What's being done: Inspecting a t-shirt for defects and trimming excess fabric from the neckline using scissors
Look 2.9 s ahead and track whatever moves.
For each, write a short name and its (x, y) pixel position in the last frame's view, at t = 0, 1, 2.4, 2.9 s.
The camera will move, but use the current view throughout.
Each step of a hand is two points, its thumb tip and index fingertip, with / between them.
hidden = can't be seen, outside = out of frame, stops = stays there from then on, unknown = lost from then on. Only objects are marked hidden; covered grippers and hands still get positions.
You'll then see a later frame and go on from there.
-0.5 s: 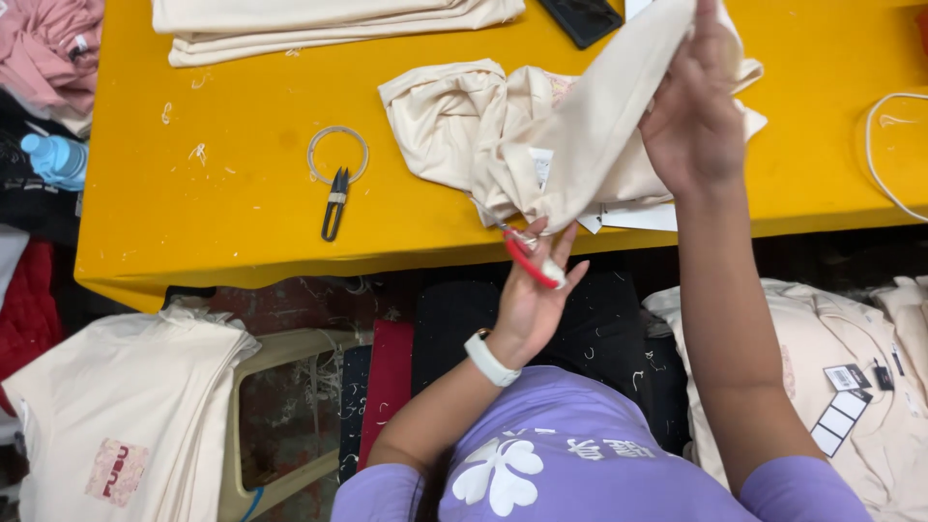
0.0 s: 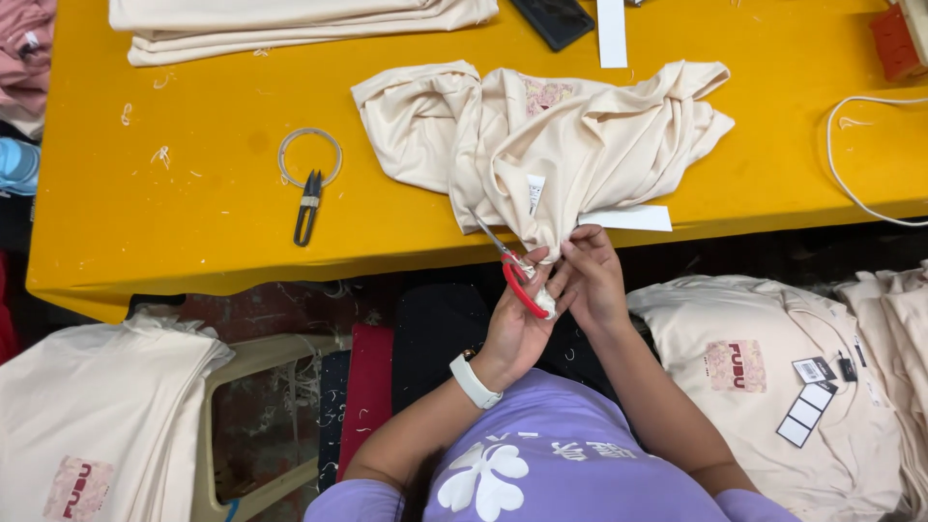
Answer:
red-handled scissors: (516, 268) (517, 258) (529, 284) (530, 295)
left hand: (540, 273)/(545, 252) (552, 277)/(534, 261) (526, 316)/(526, 291) (518, 325)/(522, 297)
right hand: (569, 244)/(579, 240) (581, 252)/(610, 214) (587, 259)/(631, 201) (588, 260)/(615, 213)

